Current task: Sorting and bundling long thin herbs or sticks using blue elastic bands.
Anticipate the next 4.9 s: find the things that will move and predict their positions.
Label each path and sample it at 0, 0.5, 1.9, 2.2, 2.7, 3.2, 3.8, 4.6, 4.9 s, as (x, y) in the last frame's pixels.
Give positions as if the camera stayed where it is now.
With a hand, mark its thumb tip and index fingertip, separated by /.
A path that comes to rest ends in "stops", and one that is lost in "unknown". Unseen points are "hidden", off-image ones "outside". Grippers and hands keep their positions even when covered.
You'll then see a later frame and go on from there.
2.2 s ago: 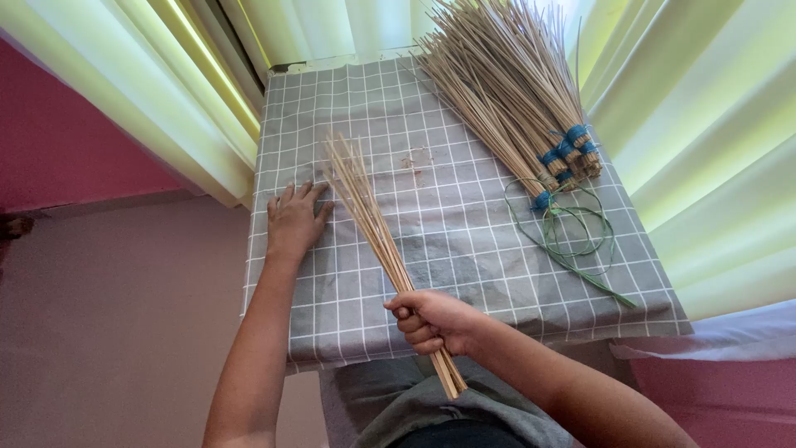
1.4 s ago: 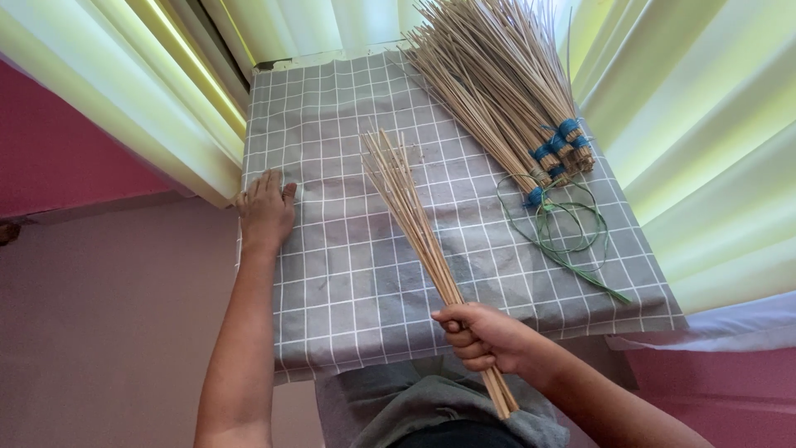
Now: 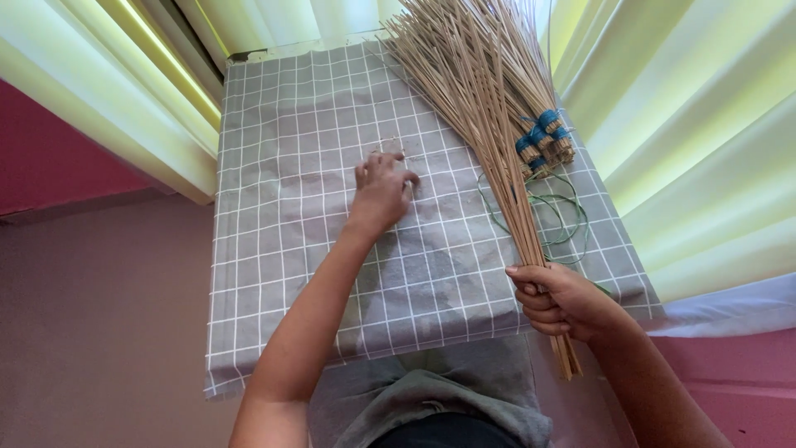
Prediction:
small bundle of thin sticks: (510, 193) (506, 201) (433, 249) (463, 240) (464, 228) (478, 235) (499, 233) (500, 237) (519, 218)
left hand: (406, 190)/(416, 186) (381, 177)/(396, 159) (312, 189)/(313, 175) stops
right hand: (513, 272)/(531, 289) (506, 278)/(527, 296) (455, 310)/(471, 317) (478, 297)/(495, 306) (478, 273)/(493, 283) (517, 279)/(534, 291) (552, 274)/(575, 284) (551, 277)/(580, 285) (572, 265)/(594, 275)

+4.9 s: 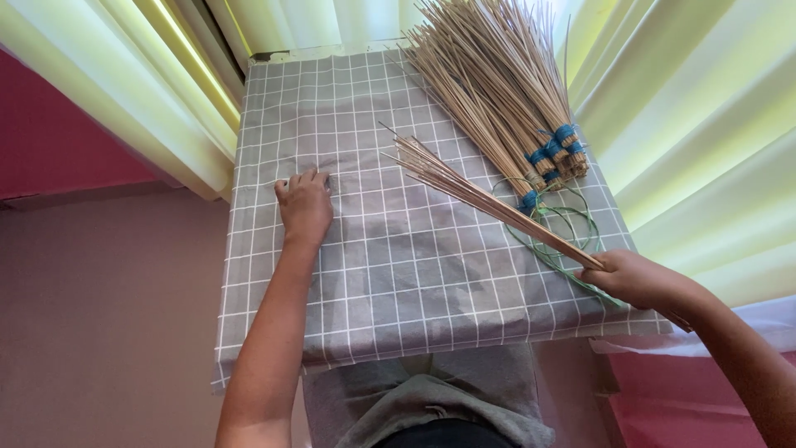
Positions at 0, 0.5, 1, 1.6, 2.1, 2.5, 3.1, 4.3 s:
small bundle of thin sticks: (529, 227) (489, 234) (456, 230) (487, 228) (488, 253) (504, 246) (486, 228) (421, 182)
left hand: (322, 189)/(329, 178) (325, 191)/(327, 176) (325, 189)/(328, 175) (372, 164)/(381, 160) (392, 110)/(404, 114) (388, 90)/(388, 90) (443, 97)/(452, 66) (442, 148)/(430, 188)
right hand: (579, 275)/(601, 286) (534, 279)/(546, 293) (491, 279)/(507, 291) (495, 287)/(513, 295) (488, 308)/(513, 327) (507, 306)/(532, 325) (480, 279)/(501, 297) (418, 280)/(434, 294)

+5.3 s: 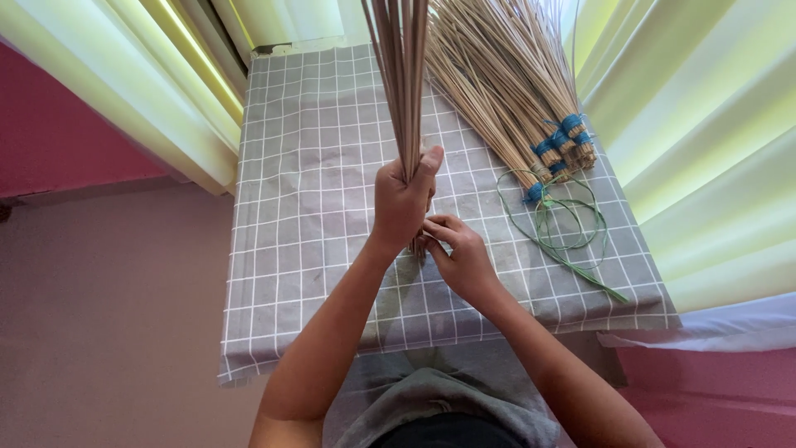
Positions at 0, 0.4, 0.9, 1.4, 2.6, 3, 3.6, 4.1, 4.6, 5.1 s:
small bundle of thin sticks: (409, 143) (387, 153) (319, 143) (281, 131) (285, 147) stops
left hand: (435, 145)/(428, 188) (401, 139)/(409, 167) (333, 151)/(325, 174) (289, 143)/(277, 149) (294, 152)/(274, 155) (284, 157)/(274, 151) (285, 156)/(273, 141) (287, 155)/(273, 142) (295, 149)/(279, 131) (450, 236)/(454, 228)
right hand: (420, 236)/(415, 223) (397, 258)/(399, 276) (390, 258)/(394, 235) (427, 244)/(427, 243) (430, 242)/(427, 244) (429, 243)/(426, 244) (438, 235)/(433, 235) (569, 98)/(569, 99) (500, 151)/(520, 144) (493, 145)/(520, 117)

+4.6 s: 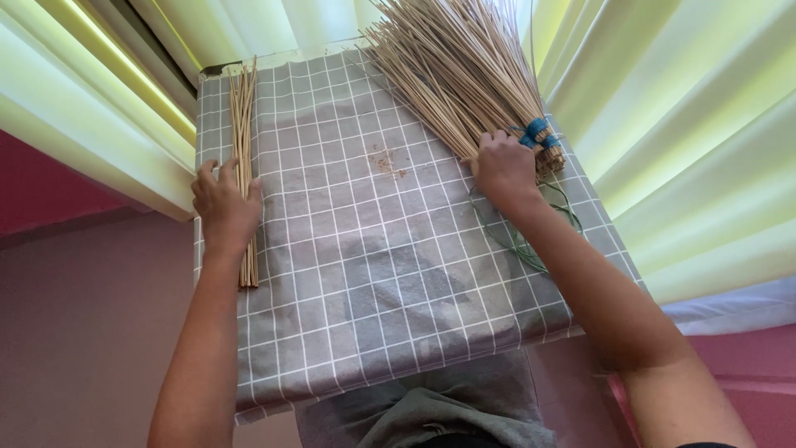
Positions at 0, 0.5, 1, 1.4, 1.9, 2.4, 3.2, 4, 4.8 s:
bundle of long thin sticks: (450, 131) (447, 122) (469, 109) (497, 79) (509, 66) (511, 62) (465, 109) (480, 105) (491, 99)
looped green string: (532, 249) (532, 249) (532, 249) (529, 245) (526, 228) (521, 224) (522, 242) (522, 242) (537, 234)
left hand: (254, 180)/(234, 161) (427, 257)/(430, 248) (507, 247)/(508, 217) (513, 241)/(506, 217) (520, 234)/(511, 212) (482, 211)/(507, 202) (427, 86)/(423, 85) (359, 137)/(362, 129) (480, 210)/(481, 176)
right hand: (470, 161)/(489, 152) (462, 156)/(486, 125) (473, 139)/(494, 119) (482, 107)/(511, 88) (488, 76)/(514, 63) (490, 79)/(518, 69) (465, 150)/(490, 130) (470, 139)/(491, 125) (477, 130)/(498, 117)

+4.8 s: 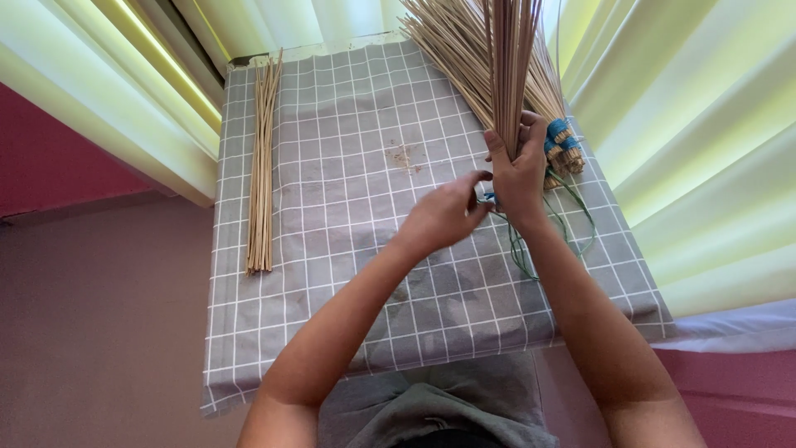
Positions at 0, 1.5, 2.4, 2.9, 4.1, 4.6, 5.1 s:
bundle of long thin sticks: (509, 97) (355, 179) (364, 171) (388, 166) (341, 184) (342, 202) (309, 206)
blue tie band: (489, 198) (389, 364) (372, 349) (363, 355) (482, 273) (499, 192) (471, 270)
looped green string: (547, 236) (524, 308) stops
left hand: (491, 210)/(494, 175) (392, 196)/(396, 208) (392, 185)/(385, 196) (411, 189)/(400, 201) (373, 221)/(381, 218) (372, 241)/(376, 245) (345, 243)/(349, 252)
right hand: (492, 128)/(515, 116) (391, 307)/(393, 272) (410, 309)/(394, 306) (399, 315)/(401, 314) (541, 76)/(537, 90) (547, 62)/(560, 42) (406, 278)/(404, 272)

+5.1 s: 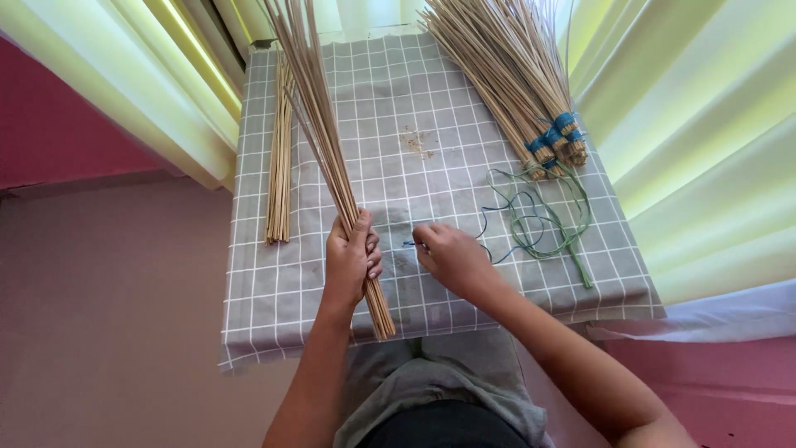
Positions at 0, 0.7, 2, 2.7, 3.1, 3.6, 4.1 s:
bundle of long thin sticks: (335, 174) (329, 173) (333, 179) (355, 153) (303, 125) (286, 126) (291, 136)
blue tie band: (488, 230) (477, 248) stops
left hand: (366, 210)/(369, 220) (360, 211)/(360, 219) (361, 222)/(363, 227) (385, 173)/(373, 185) (328, 149)/(320, 174) (296, 149)/(273, 145) (304, 153)/(278, 148)
right hand: (418, 250)/(417, 244) (445, 170)/(453, 170) (421, 99)/(423, 102) (378, 253)/(380, 256) (386, 246)/(398, 214) (422, 248)/(419, 237) (425, 247)/(420, 237)

